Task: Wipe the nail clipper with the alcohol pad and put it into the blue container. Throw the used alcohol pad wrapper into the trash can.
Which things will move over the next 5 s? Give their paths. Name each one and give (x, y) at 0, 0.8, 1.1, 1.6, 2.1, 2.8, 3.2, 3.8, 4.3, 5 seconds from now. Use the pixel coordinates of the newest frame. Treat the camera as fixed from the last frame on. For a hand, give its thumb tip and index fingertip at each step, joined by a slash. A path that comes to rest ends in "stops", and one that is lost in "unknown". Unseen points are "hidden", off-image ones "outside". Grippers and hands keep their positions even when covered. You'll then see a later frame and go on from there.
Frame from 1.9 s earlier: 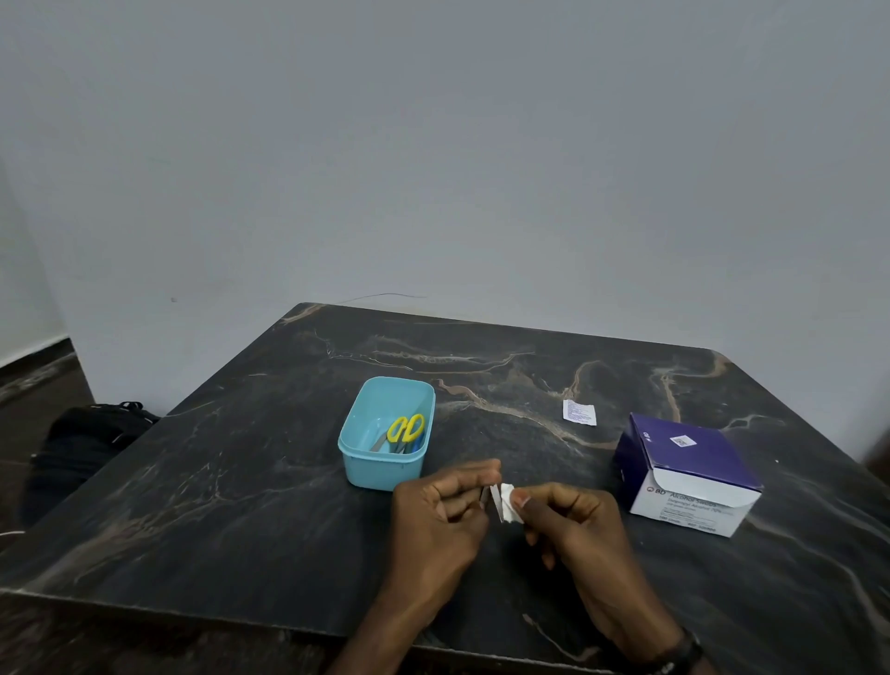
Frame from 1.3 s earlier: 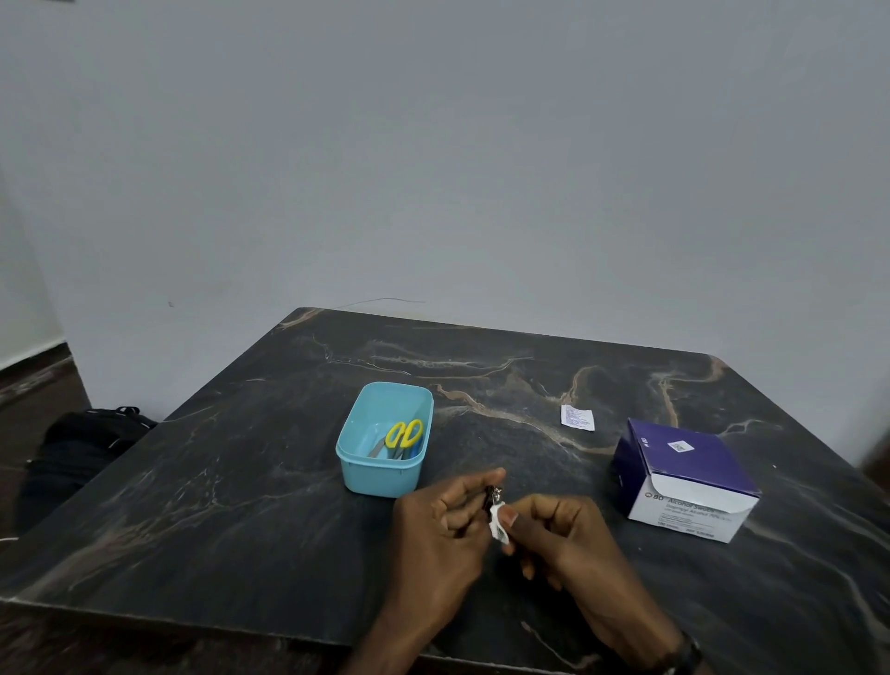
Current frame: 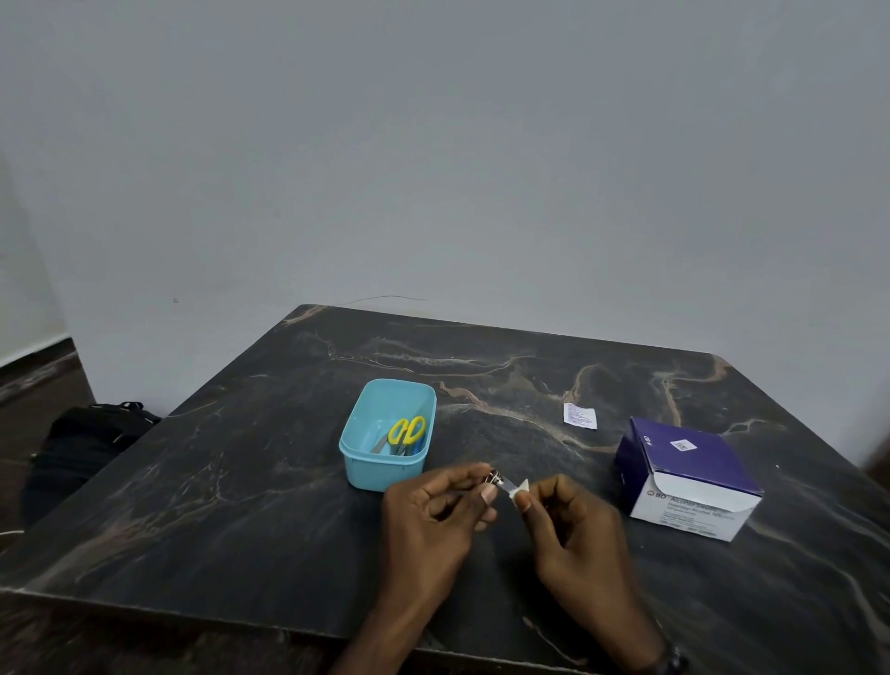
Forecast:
metal nail clipper: (501, 483) (471, 499) (474, 497) (484, 503) (495, 497) (485, 487) hidden hidden hidden hidden
white alcohol pad: (520, 490) (513, 494) (510, 496) (497, 521) (492, 518) (491, 535) (491, 530) (517, 505) (550, 482) (563, 477)
left hand: (494, 489)/(491, 468) (470, 477)/(471, 452) (470, 474)/(476, 450) (484, 479)/(496, 459) (492, 482)/(502, 469) (478, 466)/(485, 446) (419, 393)/(410, 391) (457, 376)/(457, 365) (580, 409)/(560, 412) (553, 417)/(550, 400)
right hand: (515, 494)/(520, 511) (491, 520)/(492, 527) (515, 494)/(508, 501) (502, 506)/(493, 529) (493, 514)/(484, 532) (489, 531)/(484, 550) (489, 526)/(482, 546) (523, 498)/(520, 494) (553, 484)/(558, 483) (565, 482)/(563, 482)

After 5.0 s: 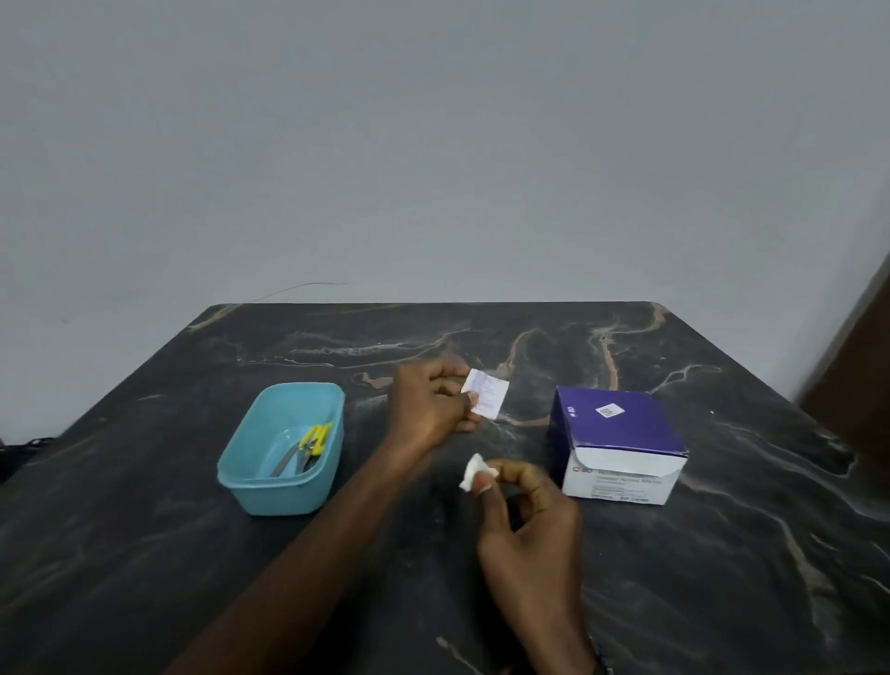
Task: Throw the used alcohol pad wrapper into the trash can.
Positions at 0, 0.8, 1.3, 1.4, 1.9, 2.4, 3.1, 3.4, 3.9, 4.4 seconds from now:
white alcohol pad: (476, 470) (460, 497) hidden hidden hidden hidden hidden hidden hidden hidden
white alcohol pad wrapper: (485, 392) (454, 491) (454, 496) (449, 503) (441, 498) (435, 499) (451, 502) (452, 492) (459, 503) (435, 454)
left hand: (472, 400)/(469, 382) (454, 499)/(449, 486) (442, 501)/(447, 487) (435, 504)/(443, 497) (440, 502)/(438, 465) (433, 482)/(424, 448) (449, 501)/(450, 478) (442, 494)/(448, 480) (448, 496)/(456, 492) (418, 456)/(425, 455)
right hand: (479, 475)/(475, 477) (454, 499)/(451, 497) (462, 493)/(460, 478) (466, 498)/(457, 483) (453, 491)/(447, 502) (441, 506)/(441, 483) (468, 495)/(451, 498) (448, 503)/(453, 481) (458, 499)/(457, 504) (448, 466)/(449, 451)

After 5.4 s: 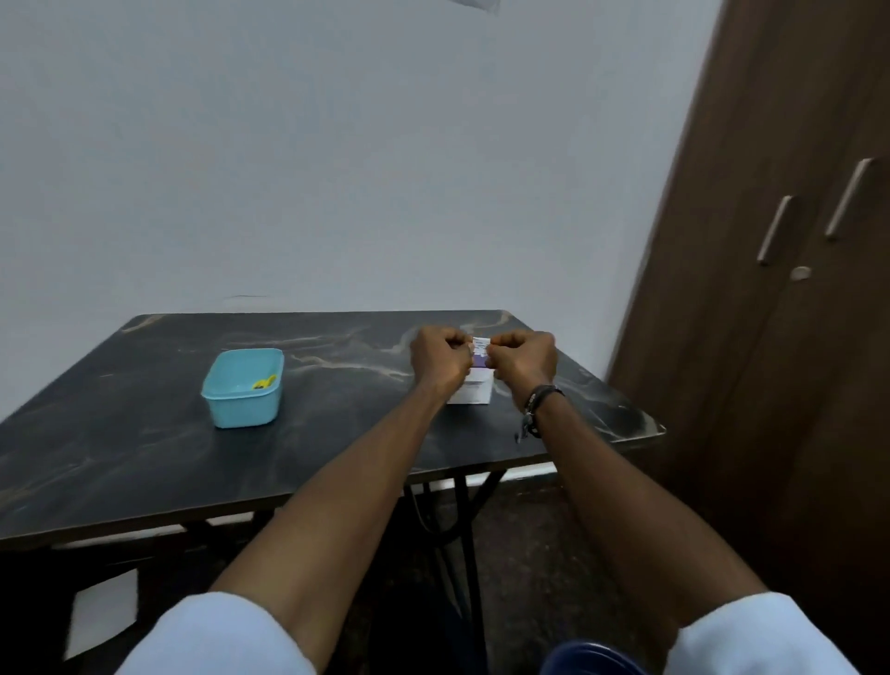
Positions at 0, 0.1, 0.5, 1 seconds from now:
white alcohol pad wrapper: (480, 347) (538, 357) (731, 438) (662, 595)
left hand: (465, 353)/(474, 351) (520, 362)/(532, 363) (713, 440)/(721, 440) (640, 596)/(658, 600)
right hand: (490, 356)/(488, 351) (548, 368)/(546, 363) (742, 442)/(745, 439) (668, 608)/(668, 600)

